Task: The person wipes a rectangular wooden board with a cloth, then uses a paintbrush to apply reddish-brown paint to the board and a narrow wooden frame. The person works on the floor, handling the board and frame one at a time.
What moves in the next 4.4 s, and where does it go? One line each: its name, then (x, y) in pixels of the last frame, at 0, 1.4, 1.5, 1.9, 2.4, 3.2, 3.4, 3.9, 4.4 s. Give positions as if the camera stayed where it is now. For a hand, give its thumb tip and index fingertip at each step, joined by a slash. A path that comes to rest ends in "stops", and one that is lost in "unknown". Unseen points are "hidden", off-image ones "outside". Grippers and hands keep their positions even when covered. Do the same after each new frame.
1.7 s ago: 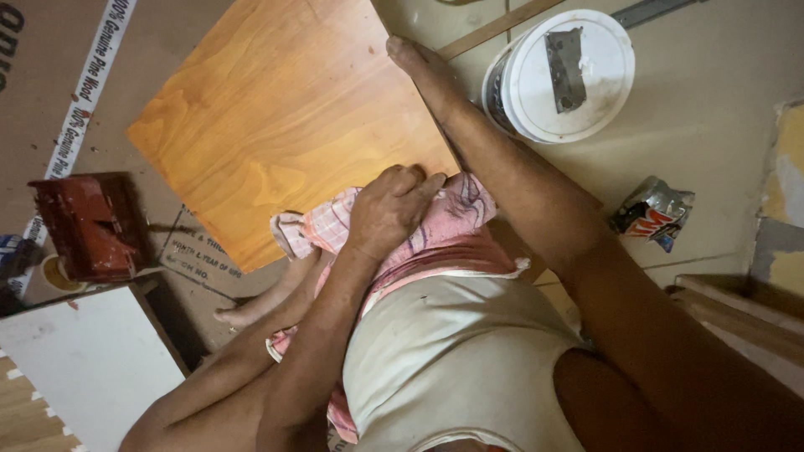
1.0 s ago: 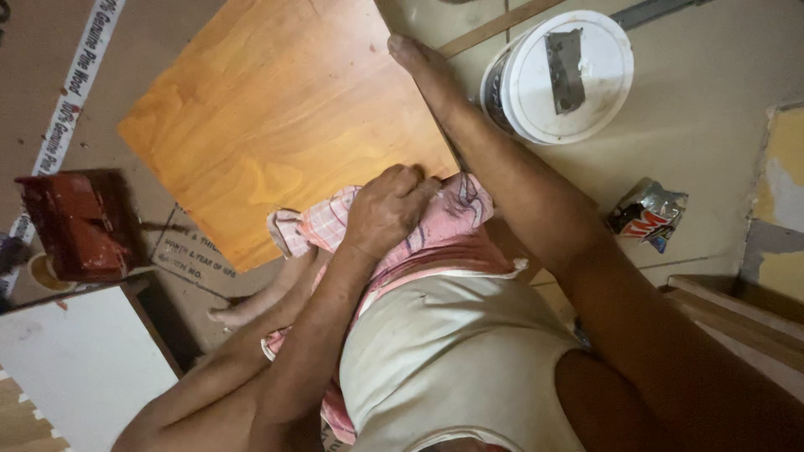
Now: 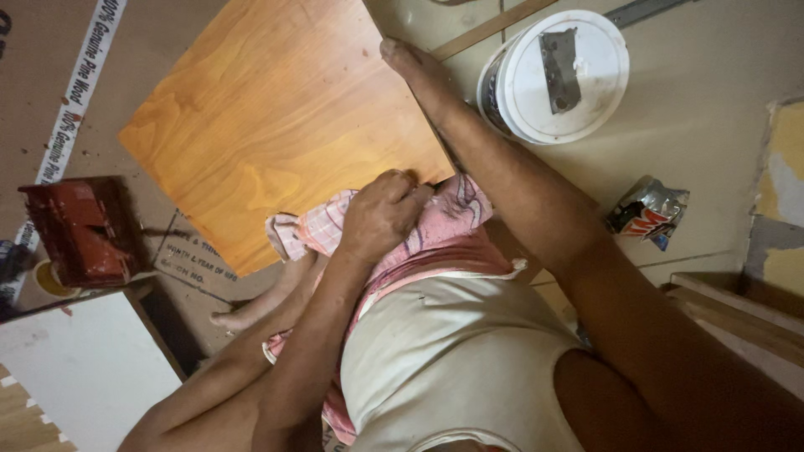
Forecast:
wooden board with orange laminate face and side strips: hidden (292, 108) (292, 107) (293, 107) (290, 110) (295, 115) (293, 112) (289, 123) (285, 133)
pink checked cloth: (319, 225) (345, 244) (345, 243) (346, 245) (346, 243) (353, 247) (373, 211) (393, 199) (391, 179)
left hand: (417, 202)/(428, 188) (428, 182)/(422, 189) (428, 181)/(422, 187) (430, 178)/(421, 184) (436, 183)/(426, 190) (398, 186)/(398, 195) (379, 186)/(371, 170) (404, 219)/(408, 198) (399, 186)/(406, 171)

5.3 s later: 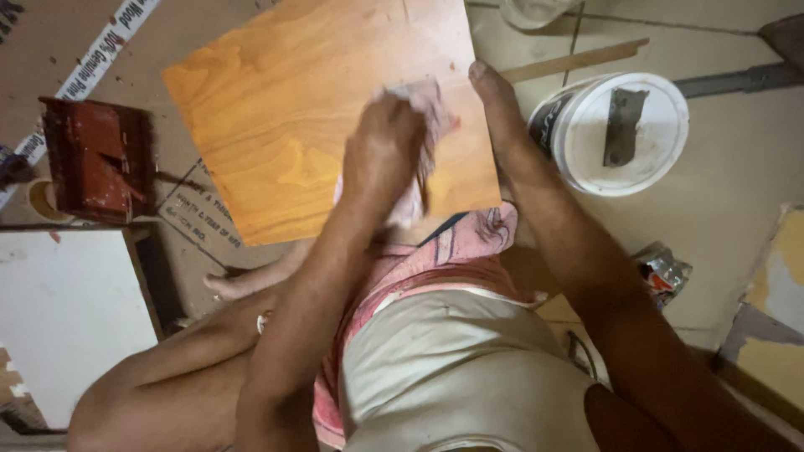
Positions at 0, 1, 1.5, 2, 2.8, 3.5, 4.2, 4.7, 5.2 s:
wooden board with orange laminate face and side strips: (342, 119) (335, 113) (348, 136) (347, 125) (353, 124) (354, 108) (368, 116) (354, 112) (338, 123)
pink checked cloth: (404, 153) (416, 95) (312, 128) (285, 105) (246, 139) (241, 176) (209, 129) (291, 209) (260, 247)
left hand: (424, 144)/(422, 134) (395, 48)/(393, 40) (277, 86)/(273, 82) (210, 65)/(224, 65) (198, 110)/(200, 102) (202, 139)/(196, 137) (175, 86)/(188, 84) (249, 179)/(269, 175) (265, 257)/(250, 240)
right hand: (482, 72)/(455, 73) (483, 71)/(455, 68) (482, 69)/(452, 64) (467, 75)/(448, 61) (477, 64)/(459, 50) (479, 58)/(459, 42) (494, 59)/(468, 48) (465, 62)/(445, 46) (454, 65)/(422, 46)

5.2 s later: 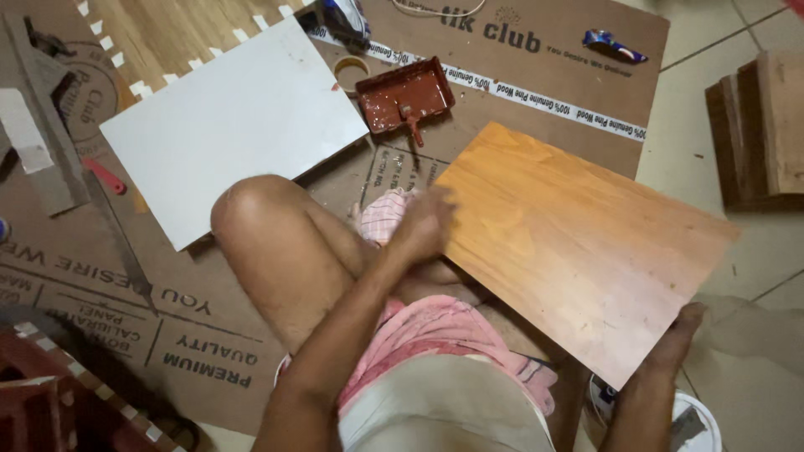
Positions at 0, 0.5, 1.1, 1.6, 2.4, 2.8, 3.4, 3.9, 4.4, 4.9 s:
wooden board with orange laminate face and side strips: (572, 245) (587, 223) (675, 127) (668, 84) (624, 118) (618, 143) (541, 113) (524, 108) (504, 100) (555, 131)
left hand: (455, 232)/(464, 216) (493, 265)/(529, 243) (519, 224)/(553, 181) (555, 224)/(557, 189) (561, 247)/(574, 215) (549, 253)/(564, 226) (485, 250)/(487, 233) (478, 240)/(478, 226) (462, 213)/(454, 206) (492, 166)/(490, 158)
right hand: (708, 310)/(666, 280) (687, 260)/(654, 239) (760, 137)/(755, 96) (723, 104)/(752, 69) (681, 150)/(715, 103) (690, 180)/(701, 133) (564, 201)/(591, 149) (548, 249)/(560, 208) (596, 169)/(615, 157) (639, 199)/(648, 194)

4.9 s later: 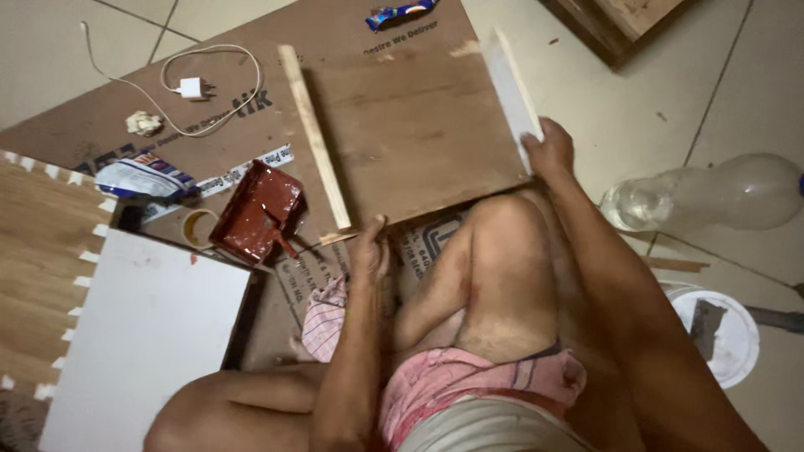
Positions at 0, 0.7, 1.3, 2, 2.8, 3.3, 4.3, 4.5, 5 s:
wooden board with orange laminate face and side strips: (408, 136) (443, 135) (441, 123) (449, 143) stops
red-handled paintbrush: (281, 239) (281, 239) (281, 239) (275, 213) (266, 214) (243, 221) (441, 90) (462, 77) (436, 79)
left hand: (372, 222)/(366, 215) (392, 220)/(392, 218) (368, 240)/(367, 226) (279, 225)/(277, 213) (271, 217)/(269, 209) (232, 229)/(224, 229) (437, 83)/(434, 83) (462, 67)/(457, 66) (443, 67)/(438, 68)
right hand: (524, 136)/(530, 122) (537, 144)/(547, 131) (536, 142)/(546, 129) (452, 170)/(452, 148) (453, 169)/(453, 153) (453, 173)/(454, 157) (421, 193)/(412, 193) (415, 200)/(406, 199) (412, 216)/(405, 213)

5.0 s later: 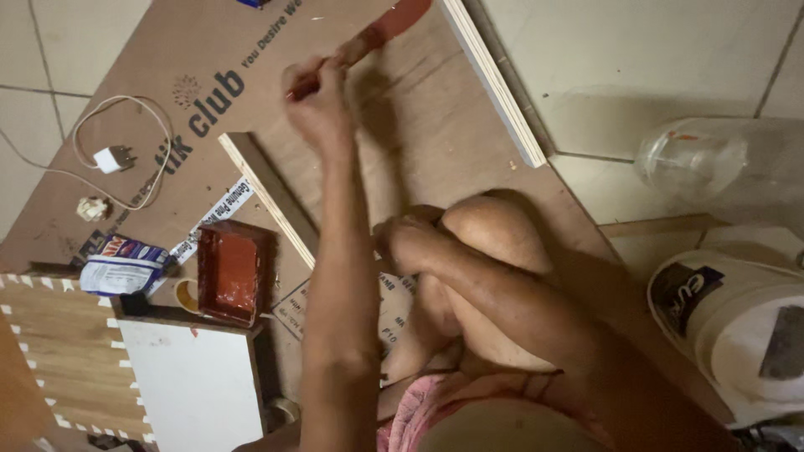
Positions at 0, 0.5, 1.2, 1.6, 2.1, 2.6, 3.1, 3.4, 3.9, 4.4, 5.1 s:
red-handled paintbrush: (339, 60) (293, 103) (248, 142) (250, 145) (286, 132) (266, 140) (333, 241) (263, 138) (238, 118) (244, 117) (229, 143)
left hand: (334, 54)/(328, 59) (292, 99)/(288, 103) (251, 129)/(243, 132) (256, 138)/(251, 139) (286, 149)/(279, 138) (301, 168)/(301, 160) (341, 231)/(339, 230) (273, 142)/(270, 143) (234, 90)/(235, 94) (232, 102)/(230, 100) (230, 122)/(229, 127)
right hand: (377, 262)/(370, 256) (379, 265)/(372, 253) (385, 266)/(378, 254) (390, 263)/(382, 250) (385, 265)/(374, 245) (381, 264)/(370, 249) (393, 239)/(388, 232) stops

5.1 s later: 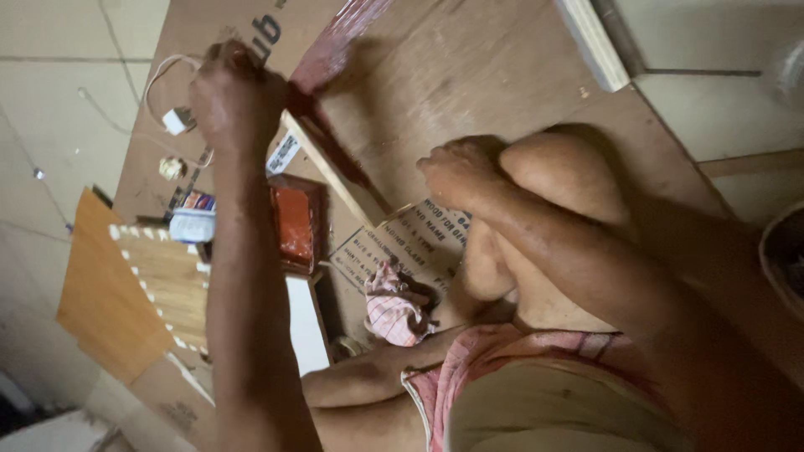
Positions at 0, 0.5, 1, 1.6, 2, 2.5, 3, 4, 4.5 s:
red-handled paintbrush: (266, 85) (309, 93) (304, 107) (307, 125) (310, 127) (296, 138) (290, 144) (373, 157) (386, 162)
left hand: (266, 61)/(266, 67) (288, 81)/(290, 85) (292, 80)/(290, 88) (311, 105)/(308, 107) (324, 125)/(314, 120) (310, 126)/(296, 126) (313, 135)/(300, 136) (379, 142)/(361, 151) (382, 150)/(364, 161)

